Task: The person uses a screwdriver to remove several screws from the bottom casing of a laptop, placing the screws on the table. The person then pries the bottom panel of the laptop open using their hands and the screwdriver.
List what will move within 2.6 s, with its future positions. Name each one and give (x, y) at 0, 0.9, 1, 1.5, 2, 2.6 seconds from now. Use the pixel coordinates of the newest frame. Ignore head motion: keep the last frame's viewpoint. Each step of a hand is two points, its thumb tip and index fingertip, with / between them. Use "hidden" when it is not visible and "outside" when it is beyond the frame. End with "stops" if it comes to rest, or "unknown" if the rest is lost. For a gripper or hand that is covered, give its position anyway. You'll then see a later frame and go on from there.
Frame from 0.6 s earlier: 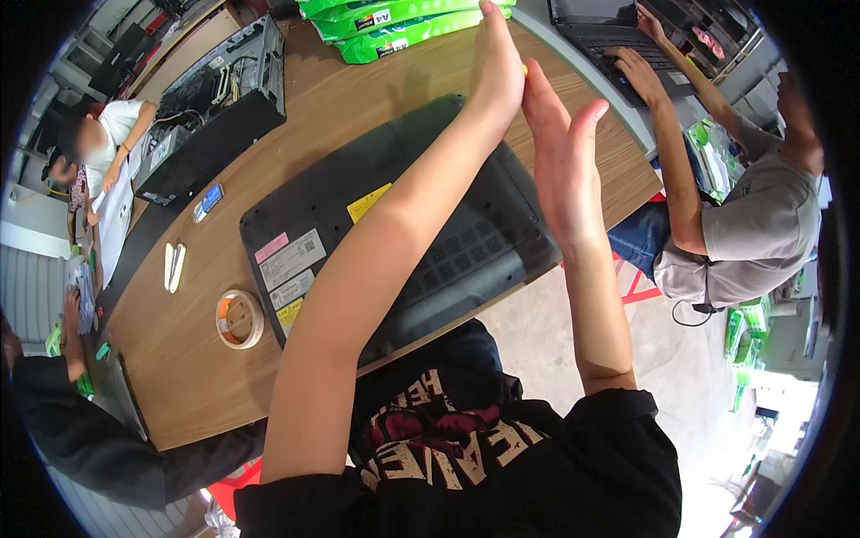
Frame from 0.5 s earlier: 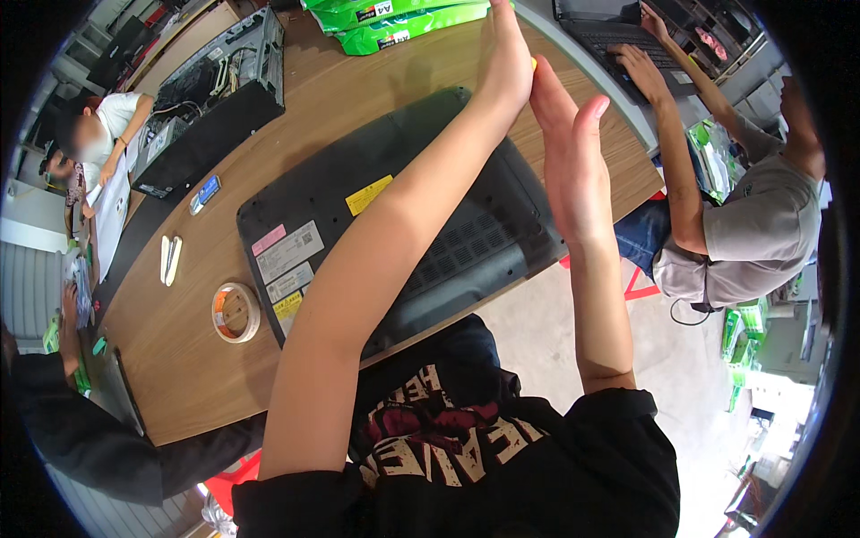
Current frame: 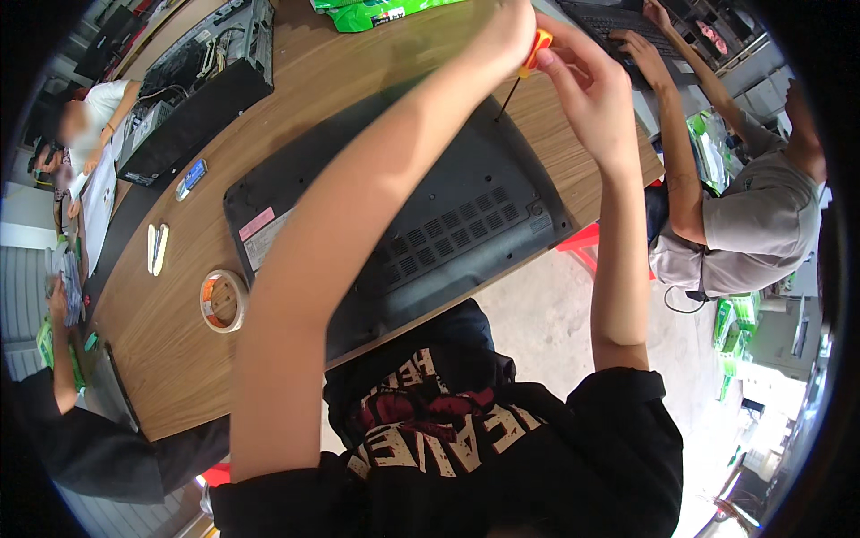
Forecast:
screwdriver with yellow and red handle: (528, 65) (529, 72) (529, 70) (511, 23) (309, 107) (283, 138)
left hand: outside (251, 256)/(267, 247) (269, 269)/(278, 261) (316, 297)/(315, 286) (296, 301)/(299, 291) (294, 308)/(290, 291)
right hand: (541, 52)/(535, 17) (525, 48)/(550, 54) (523, 45)/(548, 53) outside (297, 127)/(302, 91) (289, 158)/(268, 118)

